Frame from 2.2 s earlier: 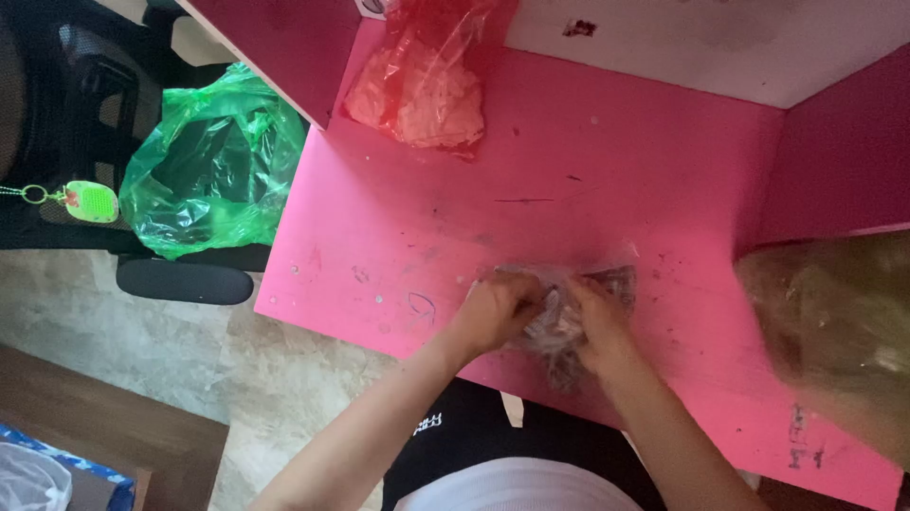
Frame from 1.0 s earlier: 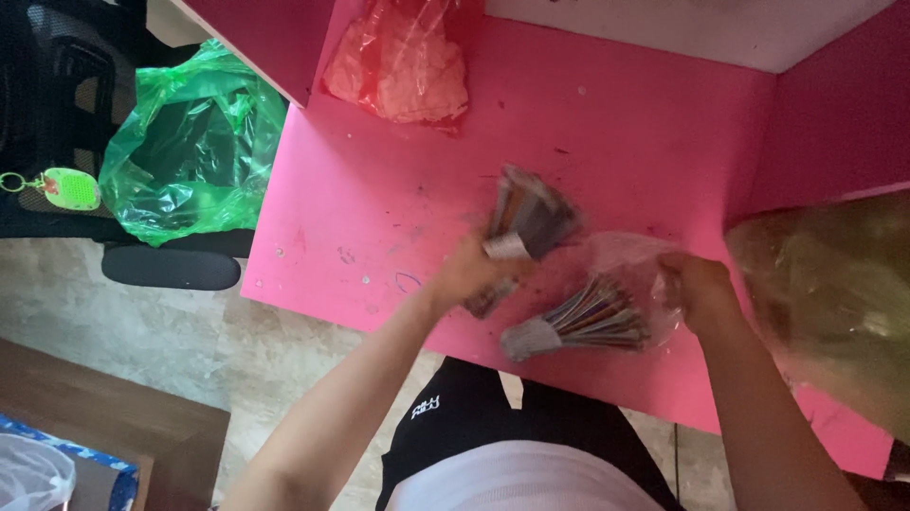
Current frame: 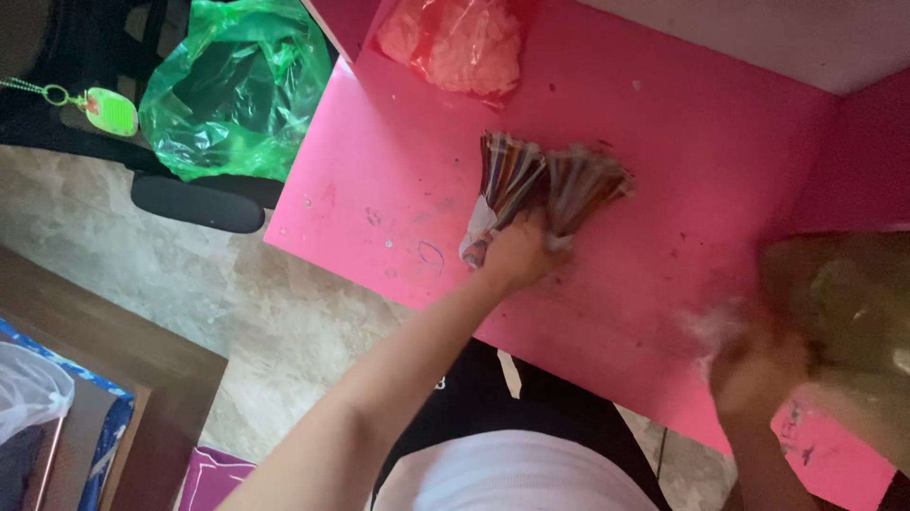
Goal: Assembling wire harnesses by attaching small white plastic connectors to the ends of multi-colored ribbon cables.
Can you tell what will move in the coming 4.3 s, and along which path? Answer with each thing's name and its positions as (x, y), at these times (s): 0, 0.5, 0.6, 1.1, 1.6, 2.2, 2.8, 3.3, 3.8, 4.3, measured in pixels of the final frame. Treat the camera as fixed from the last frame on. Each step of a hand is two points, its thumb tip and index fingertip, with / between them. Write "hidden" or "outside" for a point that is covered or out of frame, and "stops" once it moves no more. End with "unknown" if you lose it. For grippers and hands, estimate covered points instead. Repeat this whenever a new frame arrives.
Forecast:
clear plastic bag: (718, 332) (750, 325) stops
bundle of multi-colored ribbon cables: (502, 192) (502, 192) (502, 192) (502, 192) (502, 192) (502, 192) (508, 187) (593, 268) (598, 294) (604, 313)
bundle of multi-colored ribbon cables: (576, 199) (600, 210) (616, 200) (615, 282) (620, 304) (647, 295) (660, 266) stops
white paper wrapper: (479, 227) (479, 227) (479, 227) (479, 227) (479, 227) (481, 224) (483, 221) (569, 209) (570, 229) (572, 249)
white paper wrapper: (557, 244) (574, 255) (572, 244) (615, 217) (601, 240) (574, 262) (613, 251) stops
left hand: (570, 251)/(544, 210) (570, 270)/(561, 213) (575, 263)/(562, 218) (597, 216)/(602, 195) (588, 233)/(581, 229) (535, 194)/(542, 191) (500, 241)/(484, 224) (551, 215)/(544, 191) (556, 246)/(554, 237) (551, 258)/(552, 255)
right hand: (753, 327)/(755, 319) (640, 275)/(619, 193) (615, 278)/(563, 202) (591, 238)/(594, 221) (570, 272)/(592, 231) (586, 304)/(586, 256) (547, 277)/(544, 193) (549, 250)/(568, 210) (560, 275)/(558, 250) (573, 288)/(559, 270)

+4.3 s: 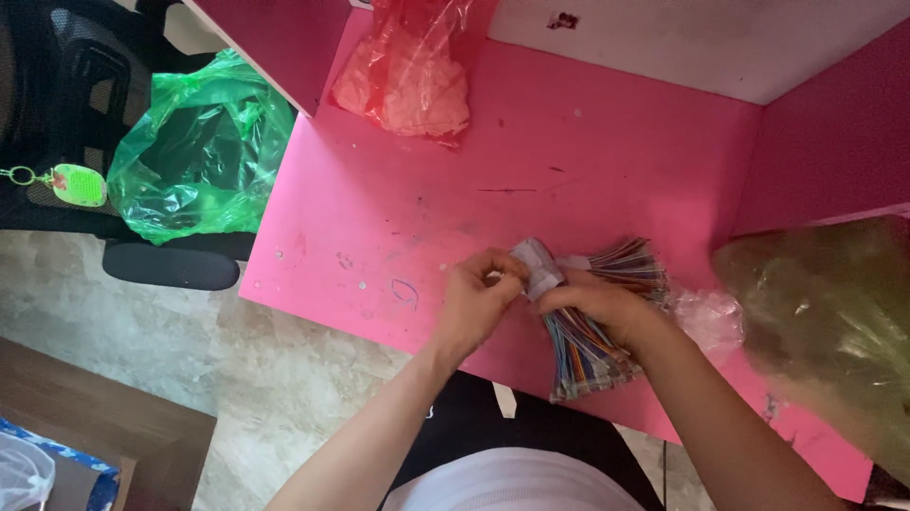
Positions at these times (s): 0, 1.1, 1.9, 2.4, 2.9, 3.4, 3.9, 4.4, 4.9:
clear plastic bag: (707, 324) (707, 324) (707, 324) (707, 324) (707, 324) (737, 350) (724, 326) stops
bundle of multi-colored ribbon cables: (572, 326) (583, 365) (513, 271) (481, 263) (481, 263) (508, 272) (493, 257) (507, 250) (490, 252)
white paper wrapper: (537, 267) (528, 328) (517, 223) (500, 227) (500, 227) (524, 228) (492, 208) (501, 208) (480, 228)
left hand: (516, 279)/(518, 276) (479, 267)/(484, 281) (474, 240)/(478, 237) (537, 308)/(543, 292) (591, 333)/(584, 321) (527, 219)/(531, 192) (488, 180)/(484, 183) (489, 185)/(490, 185) (464, 185)/(460, 180)
right hand: (541, 305)/(527, 289) (552, 387)/(533, 331) (489, 261)/(518, 228) (541, 246)/(509, 258) (581, 284)/(561, 288) (760, 356)/(755, 358) (638, 301)/(670, 274) (491, 254)/(548, 208) (575, 264)/(573, 191)

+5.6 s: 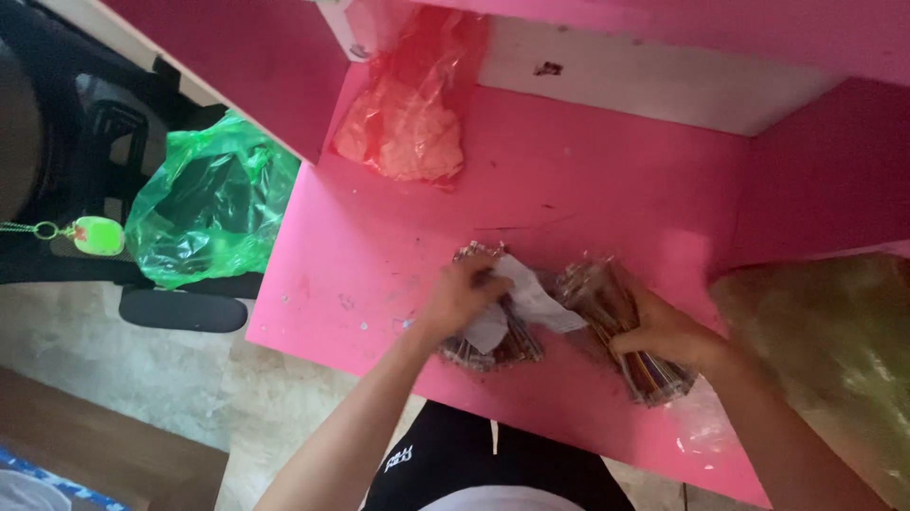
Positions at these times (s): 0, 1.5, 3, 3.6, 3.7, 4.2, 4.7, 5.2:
bundle of multi-colored ribbon cables: (491, 319) (491, 319) (511, 308) (554, 297) (532, 300) stops
bundle of multi-colored ribbon cables: (626, 329) (561, 255) (561, 255) (610, 297) (613, 300) (636, 320) stops
red plastic bag of connectors: (408, 111) (408, 111) (408, 111) (408, 111) (408, 111) (493, 132) (692, 204) (711, 158)
left hand: (507, 287)/(504, 272) (625, 353)/(640, 302) (494, 300)/(463, 271) (545, 290)/(522, 276) (512, 230)/(504, 212) (475, 117)/(466, 123) (636, 214)/(642, 222) (532, 205)/(514, 187)
right hand: (615, 345)/(612, 262) (620, 275)/(599, 257) unknown

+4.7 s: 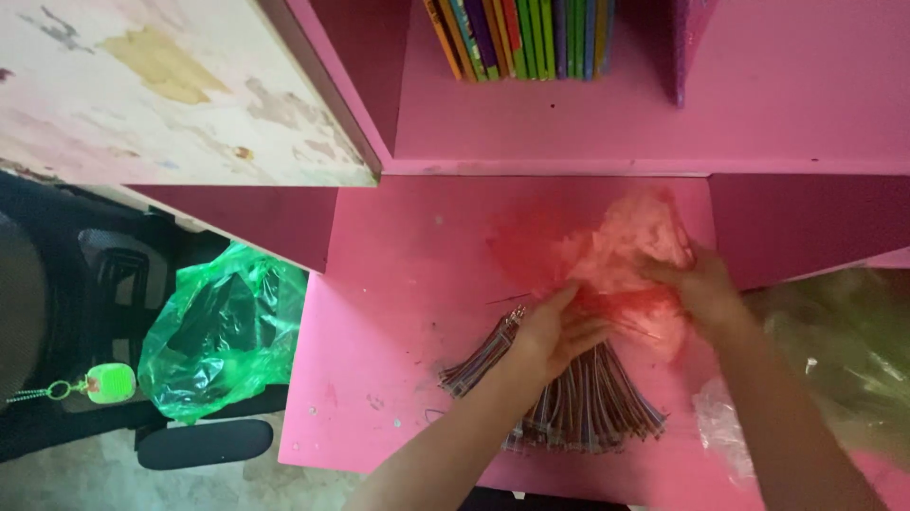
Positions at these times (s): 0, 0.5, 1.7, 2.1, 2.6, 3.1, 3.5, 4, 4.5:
red plastic bag of connectors: (611, 270) (610, 238) (673, 242) (643, 239) stops
pile of small white connectors: hidden hidden (525, 256) (502, 264) (513, 258) stops
single multi-colored ribbon cable: hidden hidden hidden hidden hidden (484, 369) (522, 371) (514, 365) (510, 434)
left hand: (569, 283)/(581, 285) (485, 281)/(469, 265) (468, 220)/(462, 214) (484, 234)/(481, 220) (503, 364)/(492, 359) (478, 338)/(484, 347) (497, 365)/(495, 360) (522, 391)/(532, 394) (527, 390)/(536, 389)
right hand: (639, 258)/(653, 242) (644, 225)/(644, 208) (611, 257)/(605, 218) (562, 253)/(537, 212) (521, 270)/(522, 259) (563, 361)/(544, 359) (520, 428)/(518, 438) (522, 428)/(525, 444) (552, 385)/(549, 402)

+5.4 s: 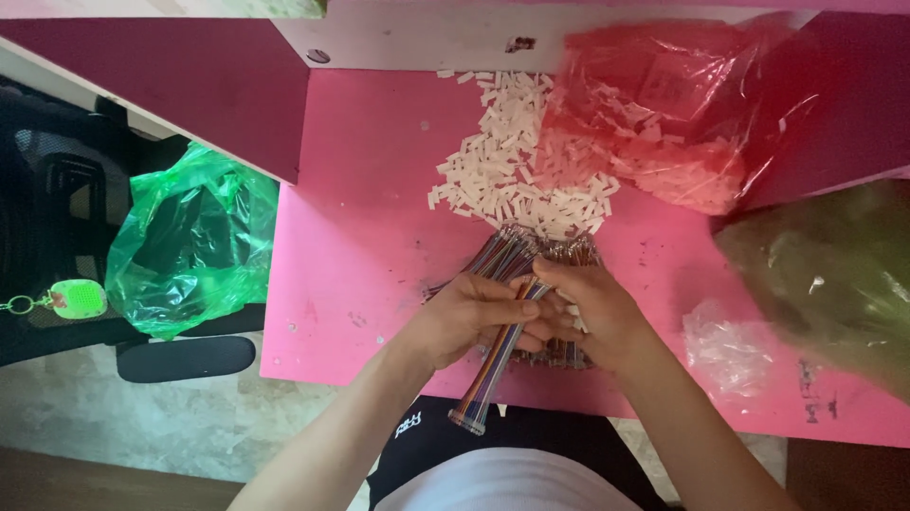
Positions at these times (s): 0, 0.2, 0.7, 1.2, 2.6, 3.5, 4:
handful of small white connectors: (573, 315) (570, 312) (562, 304) (563, 323) (591, 335) (579, 330) (575, 327)
single multi-colored ribbon cable: (500, 352) (493, 354) (481, 330) (481, 341) (460, 335) (462, 335) (452, 349)
left hand: (532, 306)/(546, 311) (533, 304)/(543, 313) (516, 283)/(532, 289) (525, 306)/(538, 311) (520, 321)/(514, 333) (507, 322)/(506, 336) (507, 324)/(503, 341)
right hand: (549, 261)/(531, 292) (536, 269)/(524, 292) (573, 259)/(524, 258) (548, 293)/(529, 283) (550, 307)/(536, 301) (542, 319)/(535, 310) (534, 316)/(526, 309)

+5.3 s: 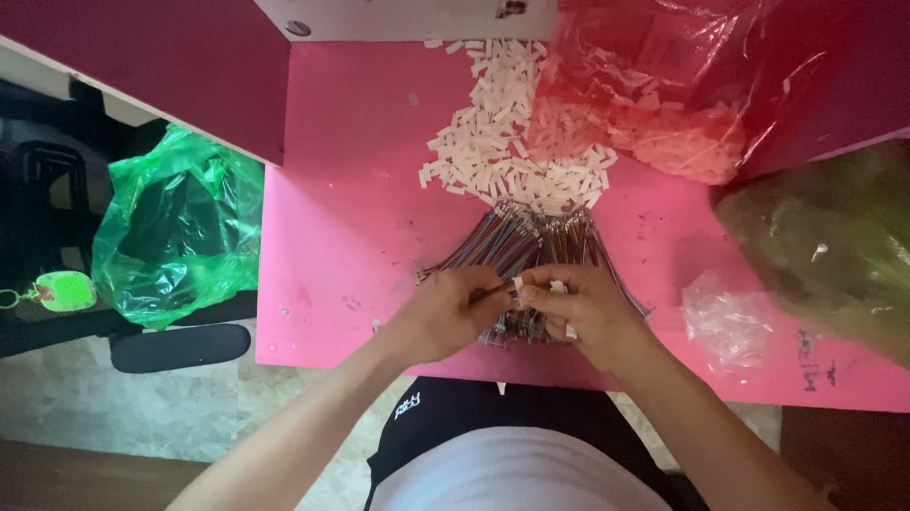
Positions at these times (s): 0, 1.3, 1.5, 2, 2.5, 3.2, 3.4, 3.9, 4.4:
single multi-colored ribbon cable: (488, 294) (370, 253) stops
single multi-colored ribbon cable: hidden hidden (461, 251) (518, 247) (507, 289) (509, 328) (505, 329) (490, 338) (482, 331)
left hand: (503, 302)/(494, 305) (431, 278)/(428, 276) (434, 269)/(437, 270) (508, 297)/(520, 300) (505, 224)/(524, 231) (539, 284)/(553, 293) (533, 281)/(556, 292) (530, 282)/(545, 299) (518, 296)/(531, 303)
right hand: (527, 292)/(519, 290) (535, 275)/(519, 280) (502, 288)/(491, 300) (514, 315)/(511, 323) (529, 352)/(522, 347) (543, 249)/(528, 260) (555, 249)/(544, 264) (547, 255)/(528, 266) (560, 278)/(538, 274)

